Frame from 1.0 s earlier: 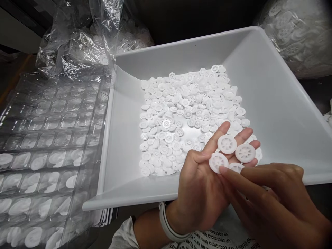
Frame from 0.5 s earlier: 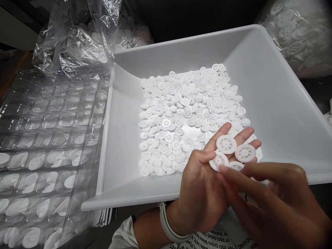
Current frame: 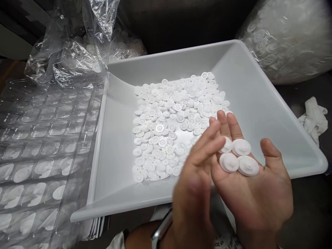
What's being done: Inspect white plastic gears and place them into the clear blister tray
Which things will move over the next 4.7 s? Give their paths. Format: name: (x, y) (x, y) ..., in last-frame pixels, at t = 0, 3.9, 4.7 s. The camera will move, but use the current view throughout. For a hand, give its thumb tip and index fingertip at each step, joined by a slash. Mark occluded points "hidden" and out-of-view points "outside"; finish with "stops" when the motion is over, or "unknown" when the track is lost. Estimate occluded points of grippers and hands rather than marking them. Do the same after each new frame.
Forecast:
handful of white plastic gears: hidden (238, 139) (205, 157)
right hand: (268, 138)/(233, 115) (225, 145)/(231, 149) (215, 160)/(202, 139)

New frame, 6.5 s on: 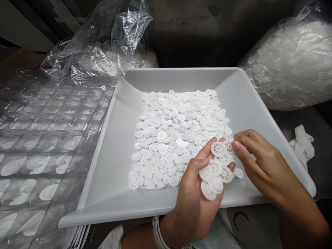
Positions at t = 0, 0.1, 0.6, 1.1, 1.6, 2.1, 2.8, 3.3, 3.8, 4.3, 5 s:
handful of white plastic gears: (216, 169) (217, 170) (219, 175) (222, 174) (220, 171) (218, 173) (213, 171) (214, 169) (215, 170) stops
white plastic gear: hidden hidden hidden hidden (231, 163) (237, 156) (230, 150) (233, 147) (232, 151) (232, 150) (278, 168)
left hand: (207, 155)/(216, 137) (208, 155)/(217, 137) (213, 159)/(221, 139) (215, 160)/(228, 141) (212, 159)/(224, 136) (209, 160)/(217, 139) (204, 157)/(211, 137) (205, 157)/(211, 137) (204, 159)/(210, 137) (205, 158)/(210, 139) (206, 159)/(213, 140)
right hand: (232, 147)/(232, 153) (231, 149)/(228, 146) (229, 146)/(223, 139) (232, 144)/(230, 140) (232, 170)/(231, 160) (236, 153)/(235, 151) (224, 177)/(226, 169) (228, 172)/(231, 168) (229, 166)/(240, 144) (232, 162)/(235, 143) (279, 165)/(275, 163)

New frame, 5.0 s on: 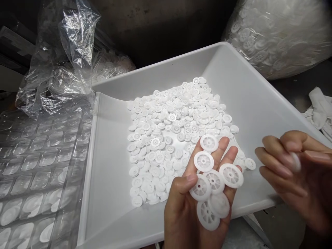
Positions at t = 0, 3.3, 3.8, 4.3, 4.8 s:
handful of white plastic gears: (213, 183) (218, 181) (220, 182) (216, 178) (221, 181)
white plastic gear: (220, 204) (221, 203) (222, 206) (236, 176) (247, 151)
left hand: (195, 171)/(205, 139) (217, 189)/(206, 140) (213, 187)/(208, 140) (208, 180)/(205, 140) (211, 180)/(209, 138)

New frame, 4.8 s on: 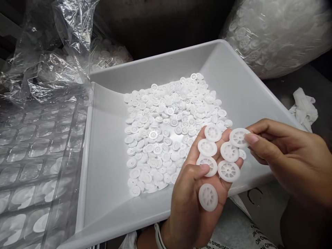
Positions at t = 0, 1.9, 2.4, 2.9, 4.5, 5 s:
handful of white plastic gears: (217, 163) (212, 162) (208, 160) (214, 162) (216, 162) (218, 163)
left hand: (208, 161)/(207, 127) (202, 155)/(203, 129) (197, 154)/(201, 128) (195, 154)/(207, 127) (194, 153)/(210, 129) (192, 154)/(209, 130)
right hand: (242, 139)/(243, 142) (275, 173)/(266, 176) unknown

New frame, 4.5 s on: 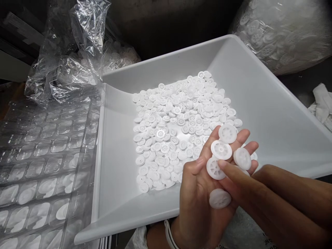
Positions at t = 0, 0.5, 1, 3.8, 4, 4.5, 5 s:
left hand: (203, 152)/(220, 128) (201, 153)/(219, 129) (203, 151)/(221, 128) (203, 145)/(218, 126) stops

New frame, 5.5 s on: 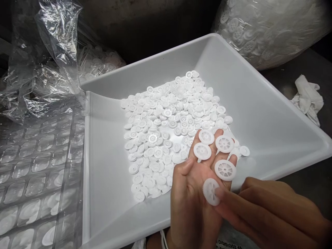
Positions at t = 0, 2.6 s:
handful of white plastic gears: (214, 162) (237, 157)
left hand: (191, 147)/(205, 128) (236, 166)/(214, 123)

